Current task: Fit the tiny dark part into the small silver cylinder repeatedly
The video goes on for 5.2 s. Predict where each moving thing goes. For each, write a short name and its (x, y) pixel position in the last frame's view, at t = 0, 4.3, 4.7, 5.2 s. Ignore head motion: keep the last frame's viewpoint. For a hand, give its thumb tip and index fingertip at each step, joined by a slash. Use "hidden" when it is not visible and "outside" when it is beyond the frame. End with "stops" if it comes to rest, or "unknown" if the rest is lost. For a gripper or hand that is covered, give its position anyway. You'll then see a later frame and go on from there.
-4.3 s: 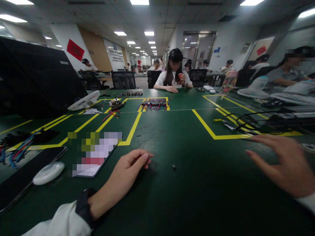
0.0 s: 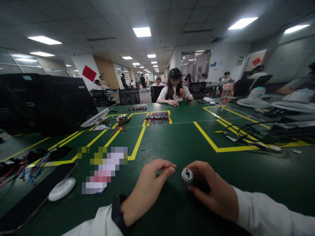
left hand: (174, 169)/(178, 169) (147, 173)/(150, 177) (147, 173)/(150, 176) (188, 168)/(191, 169)

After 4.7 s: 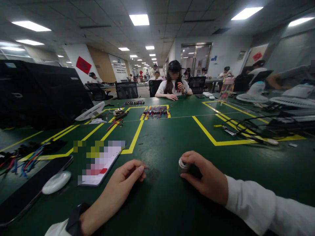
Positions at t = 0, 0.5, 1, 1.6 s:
left hand: (144, 166)/(147, 169) (186, 161)/(189, 162) (182, 157)/(185, 161) (178, 172)/(179, 172)
right hand: (187, 175)/(183, 161) (185, 177)/(184, 155) (185, 175)/(184, 155) (188, 173)/(186, 155)

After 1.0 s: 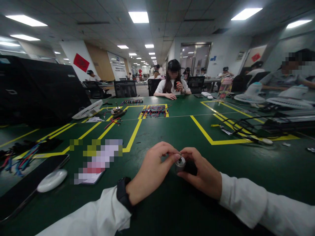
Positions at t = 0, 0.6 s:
left hand: (178, 156)/(181, 160) (175, 171)/(176, 171)

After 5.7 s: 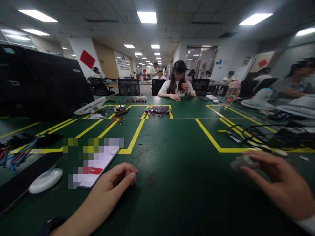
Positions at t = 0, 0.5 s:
small silver-topped cylinder: (244, 163) (185, 181)
right hand: (237, 174)/(240, 157) (185, 195)/(184, 169)

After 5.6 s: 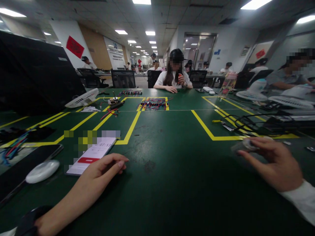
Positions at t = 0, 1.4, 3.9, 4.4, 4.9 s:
small silver-topped cylinder: (244, 146) (185, 158) hidden hidden hidden
left hand: (125, 162)/(127, 162) (174, 163)/(179, 163) (122, 167)/(125, 165) (122, 166)/(126, 164) (124, 165)/(127, 164)
right hand: (234, 157)/(239, 144) (184, 167)/(184, 151) unknown

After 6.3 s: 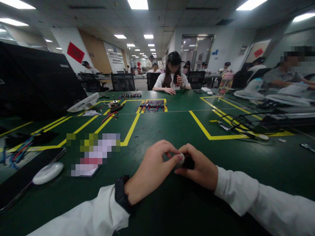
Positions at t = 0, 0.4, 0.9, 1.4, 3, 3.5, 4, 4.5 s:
small silver-topped cylinder: (180, 161) (182, 159) (222, 145) (272, 150) hidden hidden (269, 141) (178, 159)
left hand: (182, 155)/(182, 156) (174, 161)/(175, 161) (150, 153)/(154, 155) (114, 157)/(118, 160) (114, 158)/(120, 163) (114, 158)/(120, 162) (118, 159)/(122, 164) (119, 162)/(123, 166)
right hand: (177, 172)/(178, 156) (181, 170)/(181, 154) (218, 150)/(223, 138) (252, 151)/(261, 138) unknown

